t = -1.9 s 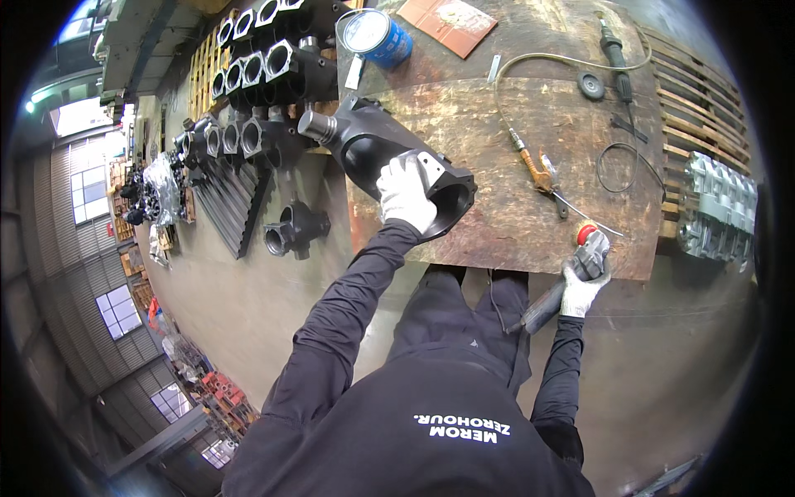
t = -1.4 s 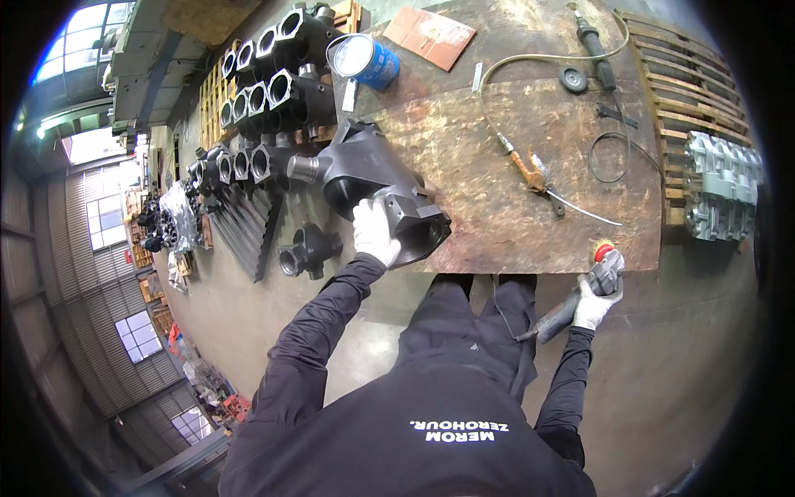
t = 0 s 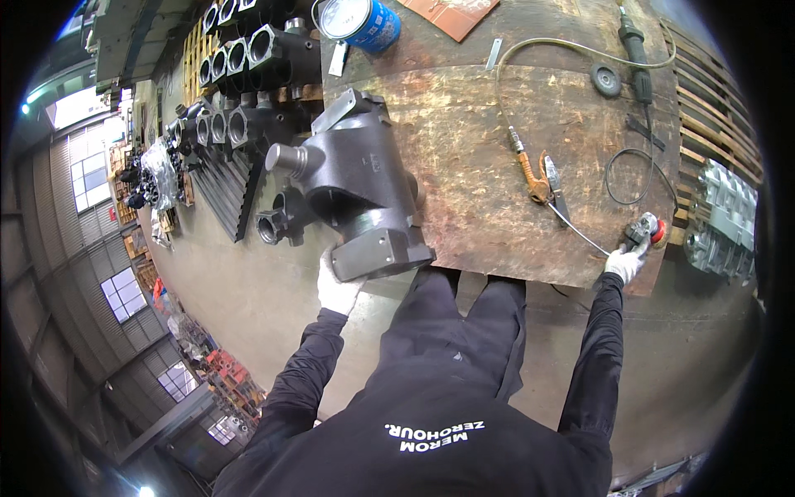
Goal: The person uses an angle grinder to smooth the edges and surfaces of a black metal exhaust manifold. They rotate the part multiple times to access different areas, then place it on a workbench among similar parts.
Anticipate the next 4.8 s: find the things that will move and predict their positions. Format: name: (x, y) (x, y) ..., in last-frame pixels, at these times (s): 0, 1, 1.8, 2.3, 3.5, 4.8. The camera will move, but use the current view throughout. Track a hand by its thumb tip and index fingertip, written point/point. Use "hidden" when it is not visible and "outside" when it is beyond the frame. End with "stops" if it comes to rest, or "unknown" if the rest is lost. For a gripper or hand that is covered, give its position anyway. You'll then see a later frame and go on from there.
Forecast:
black metal manifold casting: (360, 181) (390, 192) (385, 221) (400, 180) (375, 189) (375, 189)
angle grinder with red wire brush: (636, 241) (626, 254) (626, 254) (626, 254) (635, 280) (441, 162)
left hand: (365, 276)/(333, 245) (354, 278)/(340, 252) (336, 200)/(341, 182) (336, 166)/(332, 161) (550, 336)/(540, 283) (483, 214)/(451, 205)
right hand: (624, 244)/(649, 236) (427, 289)/(439, 281) (361, 240)/(400, 243) (357, 129)/(388, 161) (610, 295)/(627, 272) (412, 152)/(450, 122)

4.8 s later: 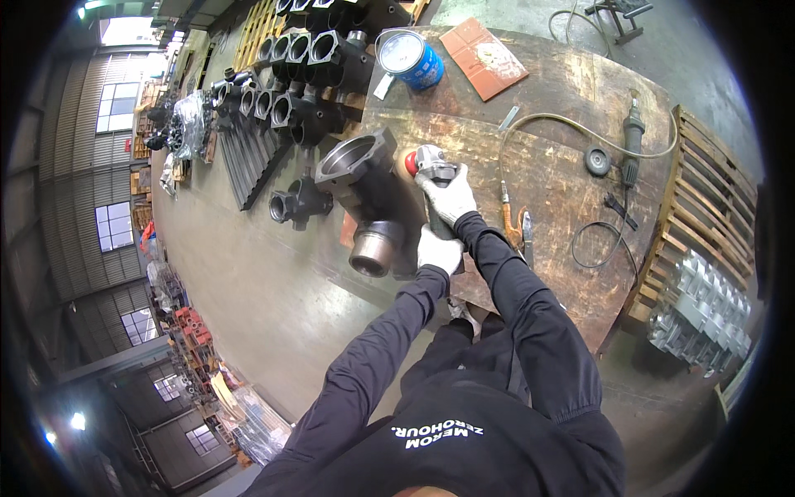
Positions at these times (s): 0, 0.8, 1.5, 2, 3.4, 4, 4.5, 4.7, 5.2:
angle grinder with red wire brush: (437, 194) (433, 191) (435, 193) (470, 248) (455, 254) (456, 259) (456, 257) (457, 251) (459, 251)
left hand: (459, 242)/(437, 229) (453, 236)/(430, 226) (448, 235)/(433, 228) (476, 294)/(455, 277) (458, 290)/(455, 283) (458, 293)/(455, 287) (457, 295)/(453, 286) (457, 286)/(453, 280) (462, 287)/(459, 284)
right hand: (418, 181)/(453, 166) (415, 175)/(452, 162) (417, 175)/(455, 164) (459, 234)/(493, 230) (443, 243)/(480, 240) (443, 250)/(484, 246) (444, 247)/(484, 244) stops

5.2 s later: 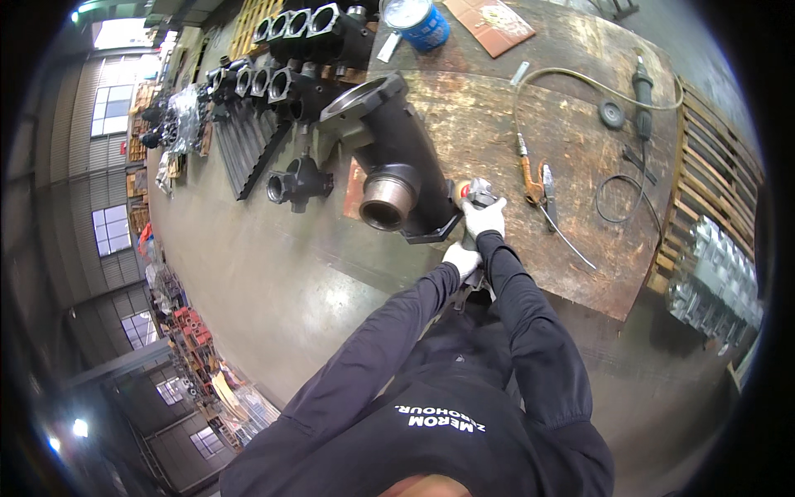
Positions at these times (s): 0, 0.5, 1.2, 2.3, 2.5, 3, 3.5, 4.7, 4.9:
angle grinder with red wire brush: (478, 209) (475, 215) (471, 213) (490, 266) (498, 256) (426, 285) (419, 257) (421, 248) (408, 254)
left hand: (483, 250)/(478, 248) (480, 259)/(476, 253) (477, 254)/(472, 248) (475, 322)/(466, 291) (480, 312)/(471, 283) (392, 315)/(396, 288) (379, 273)/(391, 244) (376, 259)/(386, 239) (367, 262)/(379, 241)
right hand: (462, 202)/(505, 198) (461, 204)/(504, 203) (461, 206)/(495, 204) (469, 257)/(512, 253) (476, 247)/(522, 243) (419, 273)/(447, 287) (414, 248)/(431, 271) (418, 239)/(433, 262) (409, 243)/(424, 267)

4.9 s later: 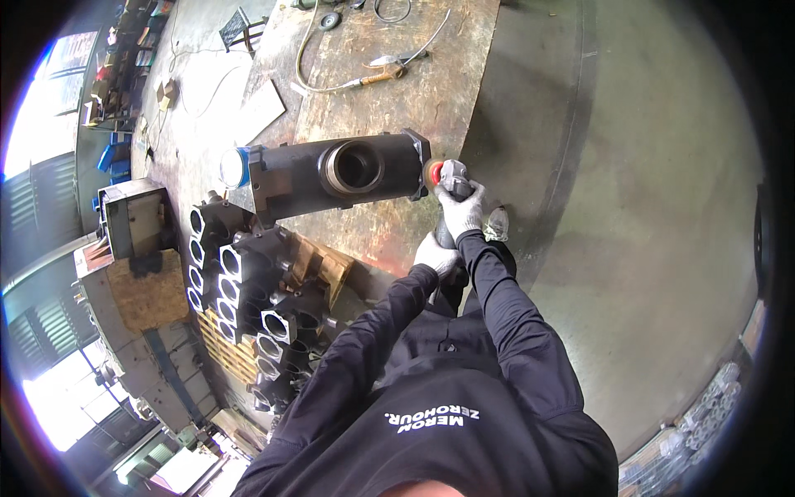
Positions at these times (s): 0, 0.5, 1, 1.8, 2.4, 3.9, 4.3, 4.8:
angle grinder with red wire brush: (452, 196) (452, 209) (443, 185) (457, 219) (363, 189) (335, 200) (323, 181) (320, 178)
left hand: (458, 249)/(440, 237) (461, 260)/(440, 247) (450, 241)/(433, 229) (462, 271)/(443, 256) (426, 246)/(400, 232) (386, 255)/(368, 236) (381, 232)/(360, 221) (379, 214)/(362, 212)
right hand: (433, 187)/(469, 180) (434, 202)/(468, 194) (426, 180)/(461, 173) (439, 210)/(474, 203) (335, 210)/(363, 155) (306, 216)/(338, 171) (299, 197)/(329, 149) (294, 198)/(317, 147)

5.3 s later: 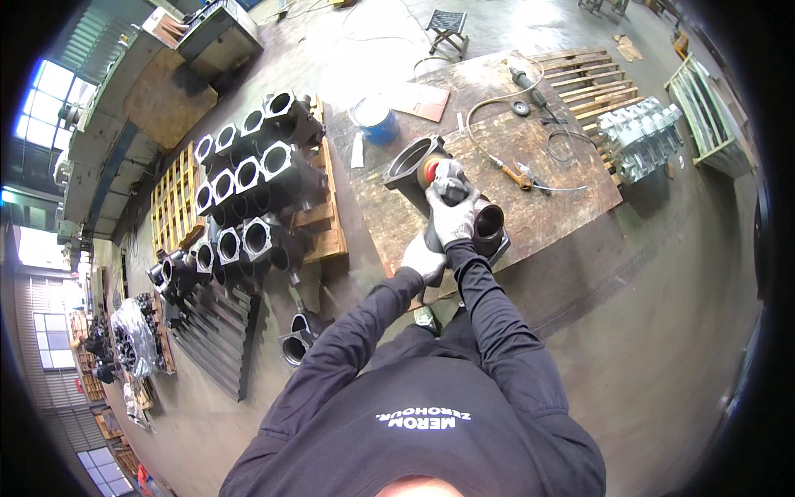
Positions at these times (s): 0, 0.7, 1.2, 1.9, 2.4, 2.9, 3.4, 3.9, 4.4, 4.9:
angle grinder with red wire brush: (445, 199) (438, 188) (423, 208) (420, 217) (405, 216) (442, 207) (452, 208) (440, 219) (443, 210) (437, 221)
left hand: (447, 256)/(432, 240) (442, 246)/(429, 229) (427, 261)/(414, 244) (426, 269)/(415, 253) (415, 274)/(406, 252) (441, 263)/(430, 247) (448, 265)/(431, 245) (425, 278)/(409, 256) (425, 267)/(409, 243) (429, 274)/(423, 256)
right hand: (428, 192)/(466, 184) (421, 184)/(461, 176) (406, 202)/(445, 190) (404, 214)/(444, 200) (389, 218)/(428, 200) (425, 201)/(463, 193) (437, 196)/(474, 195) (428, 209)/(458, 211) (431, 197)/(462, 203) (424, 212)/(461, 211)

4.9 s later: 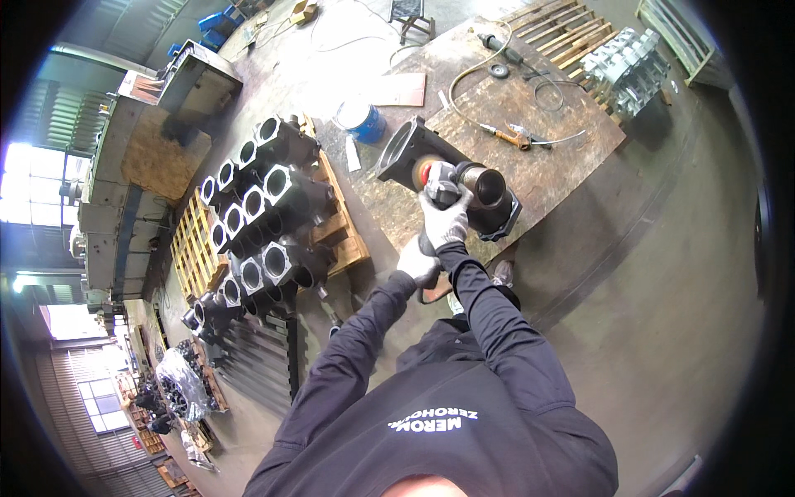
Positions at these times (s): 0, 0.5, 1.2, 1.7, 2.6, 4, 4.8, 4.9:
angle grinder with red wire brush: (439, 200) (432, 212) (431, 212) (426, 187) (443, 200) (505, 230) (497, 212) (498, 207)
left hand: (444, 256)/(435, 240) (440, 261)/(433, 244) (440, 268)/(429, 250) (436, 245)/(430, 229) (441, 254)/(430, 237) (505, 291)/(493, 271) (504, 268)/(488, 253) (502, 266)/(487, 250)
right hand: (422, 194)/(459, 184) (414, 206)/(451, 193) (416, 209)/(452, 195) (409, 185)/(448, 166) (425, 187)/(461, 182) (482, 225)/(519, 210) (483, 209)/(515, 194) (484, 206)/(517, 192)

